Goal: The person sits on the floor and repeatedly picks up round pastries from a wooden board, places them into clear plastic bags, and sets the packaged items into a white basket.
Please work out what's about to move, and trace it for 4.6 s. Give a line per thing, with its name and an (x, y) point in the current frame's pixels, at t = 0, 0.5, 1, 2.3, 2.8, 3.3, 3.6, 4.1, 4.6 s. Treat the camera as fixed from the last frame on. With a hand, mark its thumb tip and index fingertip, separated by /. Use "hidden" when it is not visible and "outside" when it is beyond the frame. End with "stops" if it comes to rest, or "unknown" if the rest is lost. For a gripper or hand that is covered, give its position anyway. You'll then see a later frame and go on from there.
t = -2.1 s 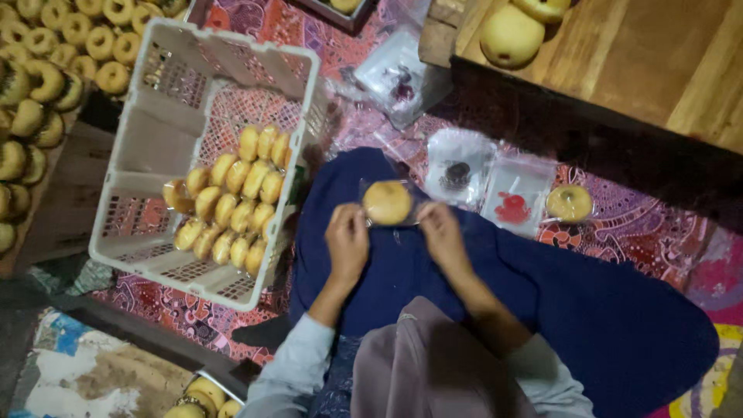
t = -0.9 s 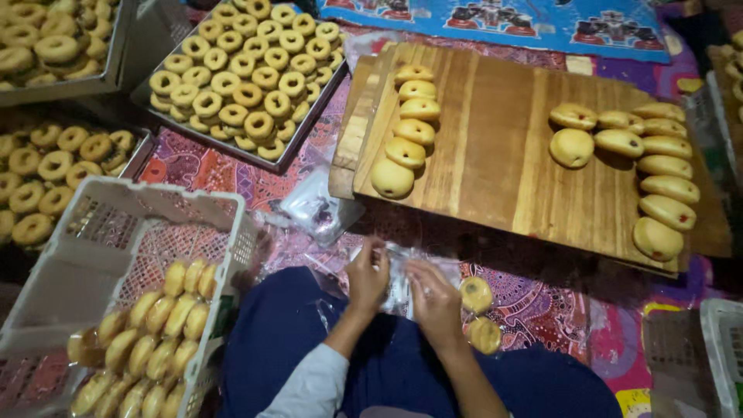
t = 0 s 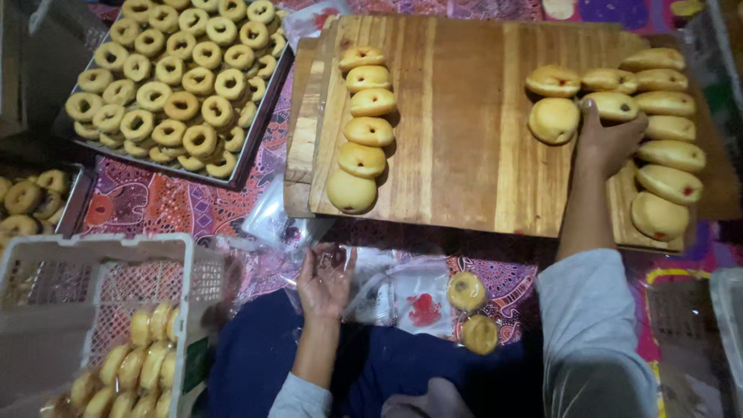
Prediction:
round golden filled pastry: (611, 106) (325, 315) (289, 345) outside (227, 405) (427, 344) (440, 348) (462, 354) (462, 354)
clear plastic bag with dark logo: (331, 265) (340, 267) (323, 307) (267, 416) (240, 393) (427, 342) (439, 346) (462, 354) (462, 354)
clear plastic bag with dark logo: hidden hidden hidden (306, 344) (306, 344) (333, 320) (352, 307) (352, 306) (350, 323)
left hand: (307, 249)/(322, 250) (300, 263)/(315, 246) (359, 360)/(351, 350) outside outside (354, 308)/(346, 292) (348, 292)/(346, 286) (351, 298)/(351, 291) (349, 293)/(346, 286)
right hand: (588, 109)/(636, 116) (351, 322)/(373, 285) (341, 331)/(348, 299) outside/(299, 388) (281, 391)/(285, 392) (434, 318)/(437, 321) (426, 315)/(424, 305) (375, 275)/(385, 261) (366, 300)/(364, 292)

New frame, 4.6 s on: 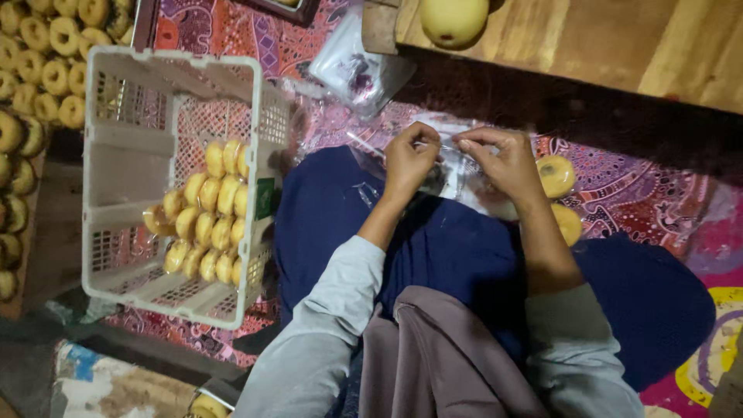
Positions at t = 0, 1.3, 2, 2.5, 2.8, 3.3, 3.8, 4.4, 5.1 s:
round golden filled pastry: hidden hidden (420, 186) (426, 216) (442, 257) (442, 172) (434, 171) (292, 307) (284, 267)
clear plastic bag with dark logo: (447, 160) (421, 98) (402, 103) (411, 120) (413, 131) (440, 139) (440, 152) (322, 266) (319, 233)
left hand: (439, 138)/(435, 130) (382, 82)/(408, 77) (384, 107)/(388, 83) (391, 108)/(394, 102) (384, 114)/(383, 109) (478, 186)/(412, 142) (481, 243)/(476, 217) (320, 219)/(326, 212) (313, 243)/(308, 229)
right hand: (466, 141)/(464, 134) outside (437, 194)/(464, 150) (456, 210)/(486, 178) (469, 241)/(487, 194) (447, 174)/(478, 131) (464, 158)/(476, 120) (344, 235)/(348, 227) (370, 245)/(365, 219)

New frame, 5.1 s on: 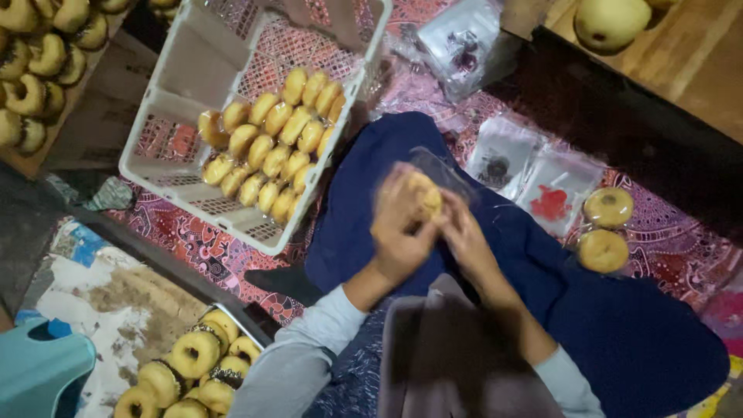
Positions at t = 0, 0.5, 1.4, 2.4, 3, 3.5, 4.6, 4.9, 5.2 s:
round pastry in clear bag: hidden hidden hidden (592, 271) (430, 88) (338, 21) (383, 98) (388, 89) (388, 89)
round golden filled pastry: (602, 251) (602, 251) (602, 251) (611, 261) (422, 85) (313, 26) (356, 77) (359, 70) (359, 70)
round golden filled pastry: (423, 197) (410, 227) (414, 201) (613, 253) (442, 84) (328, 39) (347, 71) (318, 33) (328, 63)
clear plastic bag with dark logo: (602, 251) (602, 251) (602, 251) (612, 261) (420, 84) (308, 24) (352, 75) (353, 67) (353, 67)
clear plastic bag with dark logo: (430, 188) (415, 222) (418, 202) (613, 253) (442, 84) (328, 39) (347, 71) (318, 33) (328, 63)
left hand: (415, 198)/(409, 185) (397, 194)/(408, 194) (386, 203)/(387, 211) (600, 248)/(589, 236) (374, 93)/(392, 82) (352, 105)/(345, 106) (342, 69)/(341, 56) (318, 45)/(314, 26) (310, 30)/(319, 36)
right hand: (440, 226)/(439, 202) (462, 222)/(453, 206) (463, 208)/(474, 208) (638, 255)/(632, 242) (446, 98)/(436, 61) (333, 32)/(323, 12) (359, 83)/(355, 81) (335, 33)/(336, 22) (344, 39)/(327, 38)

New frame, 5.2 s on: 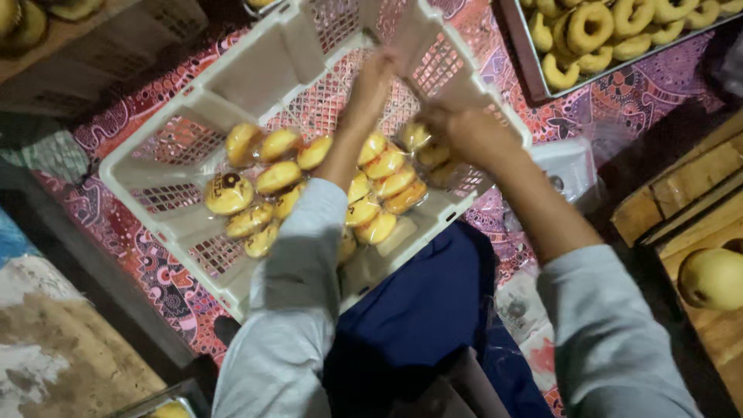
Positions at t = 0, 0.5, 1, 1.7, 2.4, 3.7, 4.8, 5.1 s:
round golden filled pastry: (416, 135) (437, 140) stops
round golden filled pastry: hidden hidden outside outside outside (663, 355) (476, 358) (483, 357)
clear plastic bag with dark logo: (416, 135) (433, 136) stops
clear plastic bag with red logo: (547, 350) (547, 350) (552, 343) (621, 383) (712, 351) (674, 363) (482, 344) (485, 347)
left hand: (400, 70)/(402, 76) (467, 123)/(465, 118) (565, 315)/(578, 311) (629, 338)/(641, 321) (705, 291)/(720, 305) (637, 397)/(643, 379) (477, 304)/(482, 299) (493, 327)/(497, 322)
right hand: (450, 122)/(428, 107) (602, 323)/(590, 309) (596, 370)/(604, 360) (664, 403)/(682, 395) outside (602, 334)/(655, 340) (514, 363)/(522, 355) (511, 330)/(524, 313)

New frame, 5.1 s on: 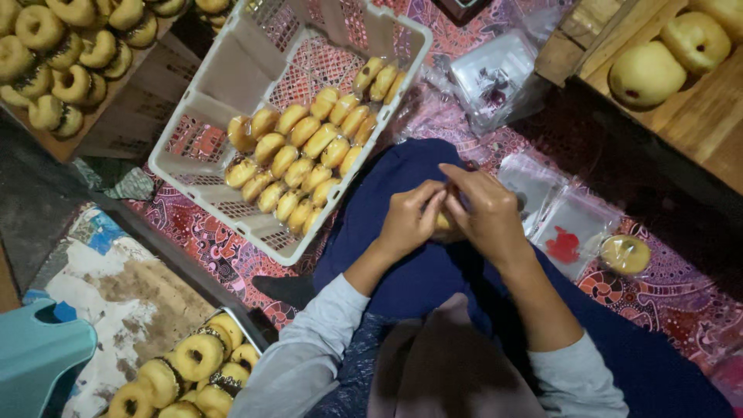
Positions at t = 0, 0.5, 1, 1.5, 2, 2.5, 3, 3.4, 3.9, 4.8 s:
round golden filled pastry: (442, 223) (419, 232) (430, 236) (437, 233) (438, 240) (466, 257) (431, 209) (467, 207) (617, 292) (611, 290)
clear plastic bag with red logo: (443, 216) (429, 213) (434, 225) (442, 227) (443, 227) (467, 250) (430, 209) (466, 208) (614, 293) (610, 290)
clear plastic bag with red logo: (570, 238) (570, 238) (570, 238) (570, 238) (570, 238) (570, 238) (570, 238) (570, 238) (583, 240) outside
left hand: (441, 193)/(444, 189) (426, 170)/(431, 175) (445, 200)/(447, 194) (419, 193)/(425, 194) (427, 210)/(430, 204) (461, 220)/(460, 197) (397, 203)/(403, 208) (448, 211)/(447, 212) (556, 227)/(568, 216) (614, 256)/(615, 252)
right hand: (458, 192)/(457, 168) (469, 195)/(475, 178) (450, 203)/(450, 177) (479, 249)/(481, 237) (484, 187)/(492, 166) (485, 243)/(484, 222) (461, 204)/(460, 209) (492, 223)/(503, 217) (639, 260)/(646, 254) (683, 226)/(719, 209)

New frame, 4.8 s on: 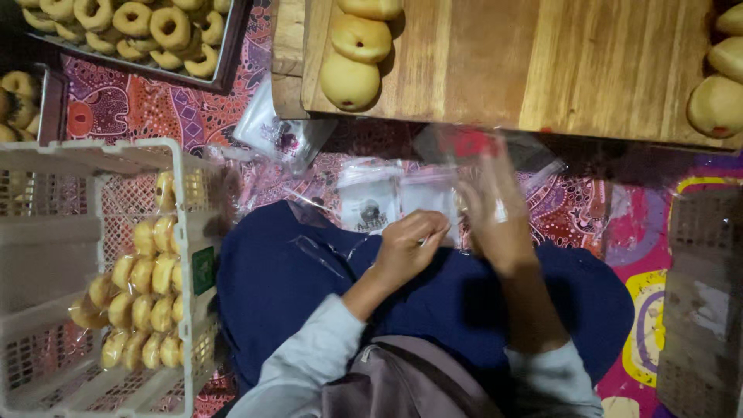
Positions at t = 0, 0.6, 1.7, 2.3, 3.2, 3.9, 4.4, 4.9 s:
round golden filled pastry: hidden outside (455, 225) (482, 276) (394, 273) (413, 329) (378, 232) (364, 247)
clear plastic bag with red logo: (470, 151) (380, 152) (352, 212) (378, 195) (369, 212) (344, 228) (364, 228) (351, 224)
left hand: (443, 233)/(441, 230) (354, 134)/(359, 132) (325, 167)/(334, 163) (358, 170)/(370, 169) (350, 188)/(355, 184) (340, 193)/(341, 190) (342, 200)/(357, 181) (323, 196)/(346, 181)
right hand: (466, 183)/(483, 151) outside (444, 250)/(475, 215) (464, 300)/(479, 249) (414, 318)/(430, 274) (409, 354)/(413, 301) (381, 266)/(391, 232) (376, 271)/(385, 236)

